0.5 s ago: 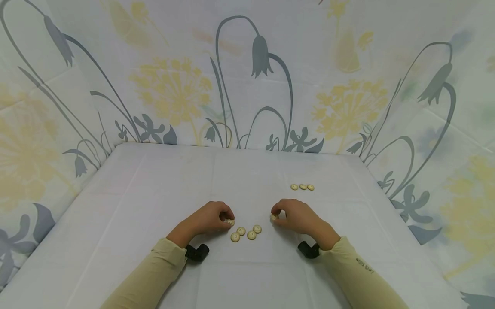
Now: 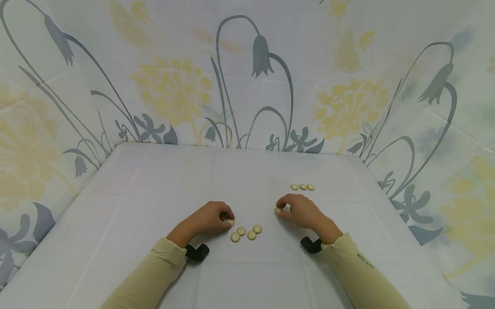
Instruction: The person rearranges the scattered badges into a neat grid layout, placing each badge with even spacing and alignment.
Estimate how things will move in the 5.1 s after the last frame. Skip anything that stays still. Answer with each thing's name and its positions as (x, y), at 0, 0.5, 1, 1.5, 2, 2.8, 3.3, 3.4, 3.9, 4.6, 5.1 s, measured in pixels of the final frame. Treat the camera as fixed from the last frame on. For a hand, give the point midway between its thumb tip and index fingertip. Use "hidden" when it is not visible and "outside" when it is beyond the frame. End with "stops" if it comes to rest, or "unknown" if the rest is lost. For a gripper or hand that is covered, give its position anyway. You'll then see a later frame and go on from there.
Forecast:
round cream badge: (278, 210) (282, 204) (285, 199) (290, 195) (293, 192) (295, 192) stops
right hand: (279, 210) (283, 204) (287, 198) (291, 195) (294, 191) (297, 192) (297, 193) (297, 193) (297, 192) (289, 194) (281, 198)

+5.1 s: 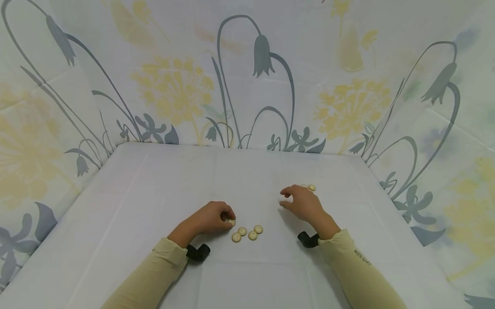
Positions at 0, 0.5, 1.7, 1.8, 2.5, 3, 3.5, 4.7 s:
round cream badge: (258, 229) (258, 229) (258, 229) (258, 229) (258, 230) (259, 228) (264, 222) (282, 205)
right hand: (282, 199) (273, 209) (261, 226) (261, 227) (260, 230) (262, 229) (266, 223) (283, 205)

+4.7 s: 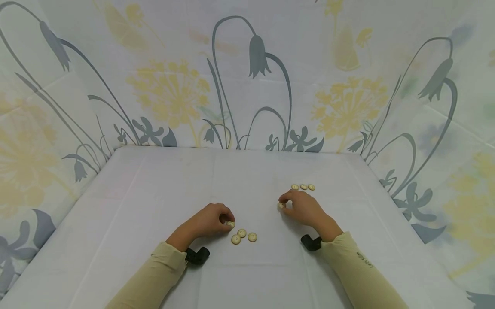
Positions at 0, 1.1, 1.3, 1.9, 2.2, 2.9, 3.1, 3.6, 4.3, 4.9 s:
round cream badge: (282, 205) (299, 192) (301, 193) (304, 192) (305, 193) stops
right hand: (282, 205) (299, 193) (302, 192) (305, 192) (307, 193) (307, 193) (307, 193) (305, 194) (291, 199) (279, 208)

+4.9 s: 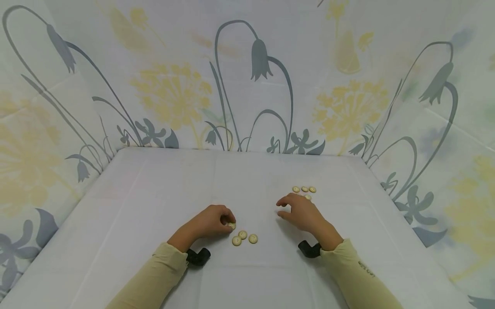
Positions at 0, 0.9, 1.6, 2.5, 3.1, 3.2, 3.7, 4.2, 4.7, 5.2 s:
round cream badge: (253, 239) (253, 239) (253, 239) (253, 240) (254, 239) (255, 238) (260, 230) (268, 224) (273, 217) (278, 213)
right hand: (280, 210) (263, 226) (256, 238) (255, 240) (256, 240) (257, 239) (261, 231) (270, 224) (275, 218) (280, 214)

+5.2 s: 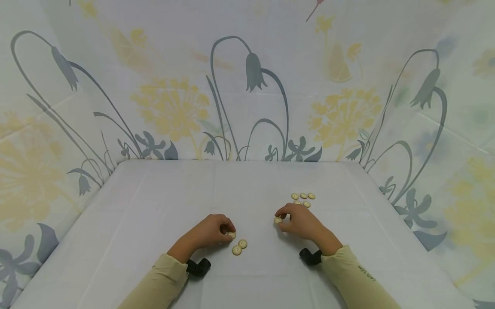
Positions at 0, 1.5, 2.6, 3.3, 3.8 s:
round cream badge: (278, 220) (301, 203) (313, 201) (316, 204) (316, 204)
right hand: (279, 221) (300, 203) (314, 201) stops

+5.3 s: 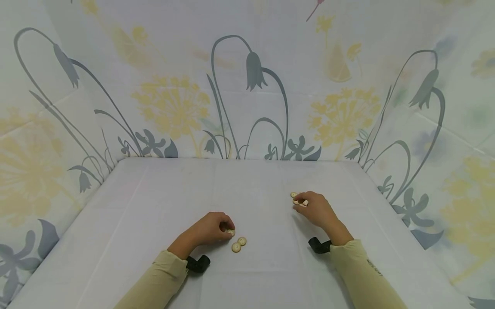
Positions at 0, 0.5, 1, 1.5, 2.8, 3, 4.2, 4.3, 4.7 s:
round cream badge: (241, 241) (241, 241) (241, 241) (241, 241) (241, 242) (241, 242) (247, 237) (248, 237) (253, 234)
right hand: (296, 203) (284, 208) (273, 214) (260, 222) (246, 242) (245, 241) (248, 238) (249, 237) (254, 235)

